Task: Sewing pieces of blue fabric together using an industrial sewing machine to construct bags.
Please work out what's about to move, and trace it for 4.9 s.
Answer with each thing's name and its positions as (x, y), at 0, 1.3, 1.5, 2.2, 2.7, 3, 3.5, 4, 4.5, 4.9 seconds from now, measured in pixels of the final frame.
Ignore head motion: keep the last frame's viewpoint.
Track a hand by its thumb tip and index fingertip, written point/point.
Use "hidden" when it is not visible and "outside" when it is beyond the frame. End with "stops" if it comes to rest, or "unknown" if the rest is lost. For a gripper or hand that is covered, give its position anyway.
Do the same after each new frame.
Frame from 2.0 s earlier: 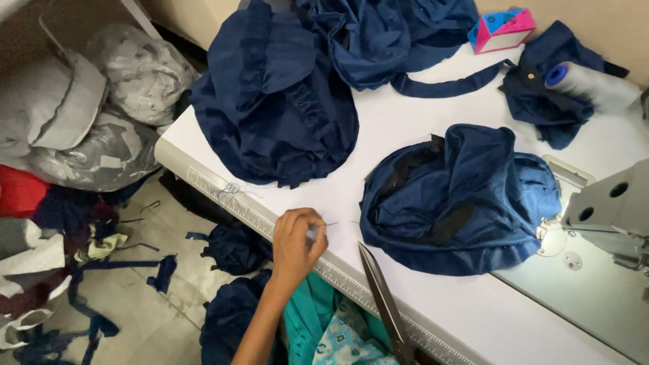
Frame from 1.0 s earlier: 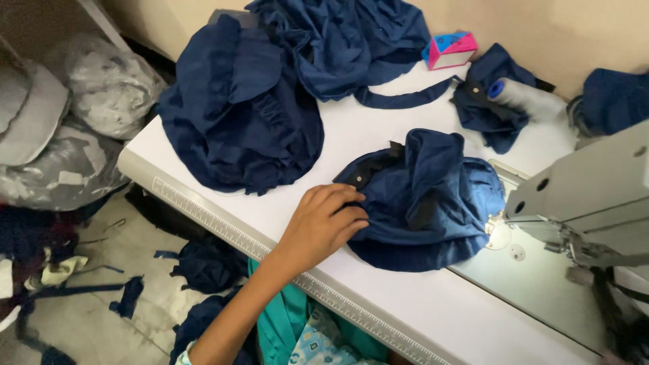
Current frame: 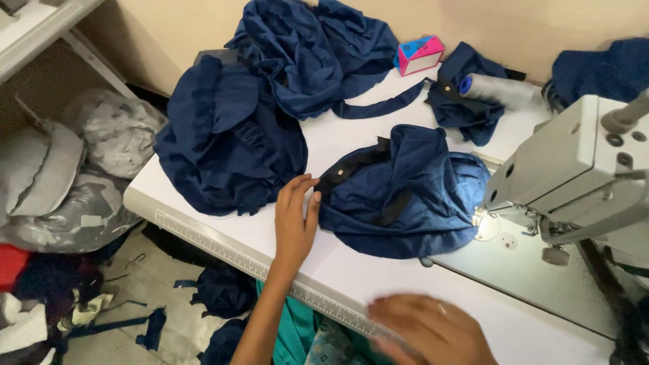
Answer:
navy blue fabric bag piece with black straps: (401, 195) (402, 191) (400, 191) (396, 186) (413, 190) (403, 191) (398, 187) stops
left hand: (318, 194)/(315, 181) (320, 208)/(320, 198) (316, 210)/(317, 201) (313, 206)/(315, 192) (309, 204)/(317, 190) (312, 203)/(322, 193) (307, 198)/(312, 191) (312, 199)/(314, 189) (313, 199)/(314, 190) (320, 236)/(331, 221)

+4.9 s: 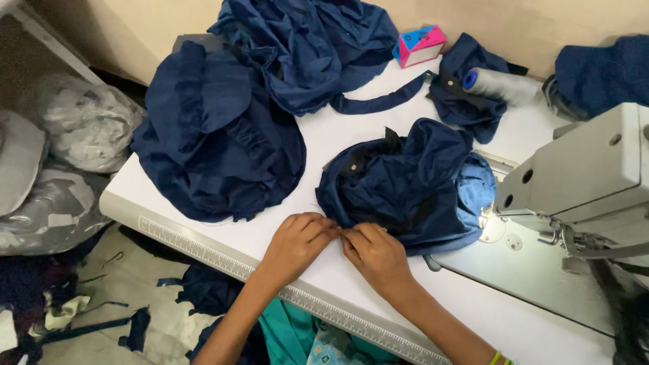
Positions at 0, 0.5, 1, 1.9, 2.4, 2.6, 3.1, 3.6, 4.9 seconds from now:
navy blue fabric bag piece with black straps: (406, 190) (400, 190) (396, 194) (400, 204) (401, 203) (400, 203) (400, 212) (404, 223) (408, 218)
left hand: (326, 244)/(337, 228) (321, 246)/(333, 231) (320, 246)/(332, 231) (359, 283)/(380, 265) (362, 279)/(381, 267) (362, 277)/(381, 267) (377, 297)/(397, 283) (410, 319)/(425, 297) (434, 306)/(448, 283)
right hand: (344, 243)/(345, 234) (364, 253)/(359, 240) (383, 271)/(372, 253) (470, 268)/(462, 251) (488, 259)/(468, 236) (490, 266)/(471, 244) (490, 263)/(476, 241) (499, 267)/(472, 246) (503, 270)/(477, 243)

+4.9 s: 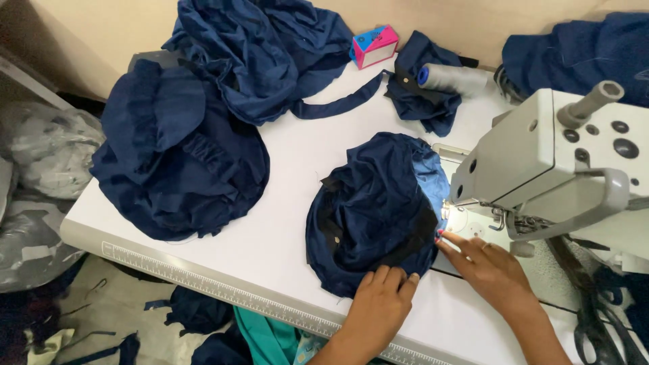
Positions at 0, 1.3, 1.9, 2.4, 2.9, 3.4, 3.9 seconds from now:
navy blue fabric bag piece with black straps: (375, 213) (377, 208) (381, 202) (381, 202) (383, 198) (388, 194) (392, 195)
left hand: (404, 297)/(416, 273) (413, 284)/(421, 262) (420, 274)/(430, 252) (421, 274)/(430, 254) (427, 267)/(434, 248) (435, 259)/(440, 241) (432, 262)/(441, 247)

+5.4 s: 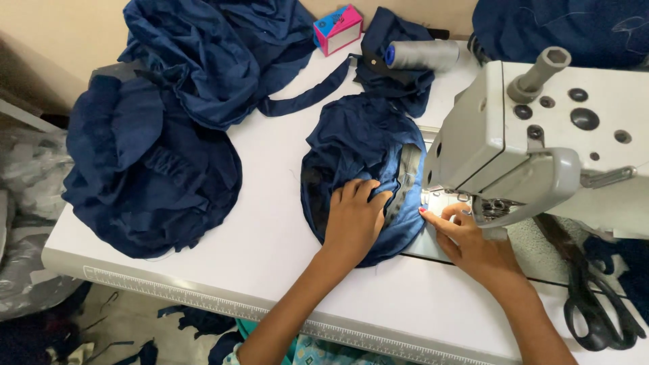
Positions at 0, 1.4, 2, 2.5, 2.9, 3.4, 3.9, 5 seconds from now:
left hand: (380, 209)/(387, 193) (376, 194)/(379, 182) stops
right hand: (437, 236)/(423, 218) (428, 228)/(428, 221) (438, 235)/(416, 222) (436, 230)/(421, 216) (440, 235)/(428, 219) (441, 233)/(425, 219) (445, 234)/(429, 216) (429, 256)/(416, 233)

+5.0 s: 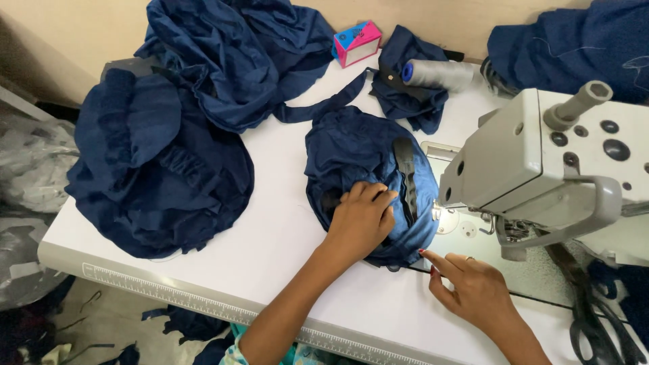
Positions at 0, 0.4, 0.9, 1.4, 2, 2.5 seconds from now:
navy blue fabric bag piece with black straps: (371, 186) (364, 190) (361, 188) (359, 186) (355, 192) (353, 192)
left hand: (390, 210)/(393, 195) (391, 211)/(392, 194) (422, 251)/(431, 228) (421, 248)/(425, 228) (425, 244)/(431, 219) (420, 238)/(432, 217)
right hand: (435, 274)/(423, 250) (447, 264)/(435, 239) (445, 259)/(437, 233) (441, 272)/(432, 241) (448, 258)/(441, 233) (443, 263)/(437, 235)

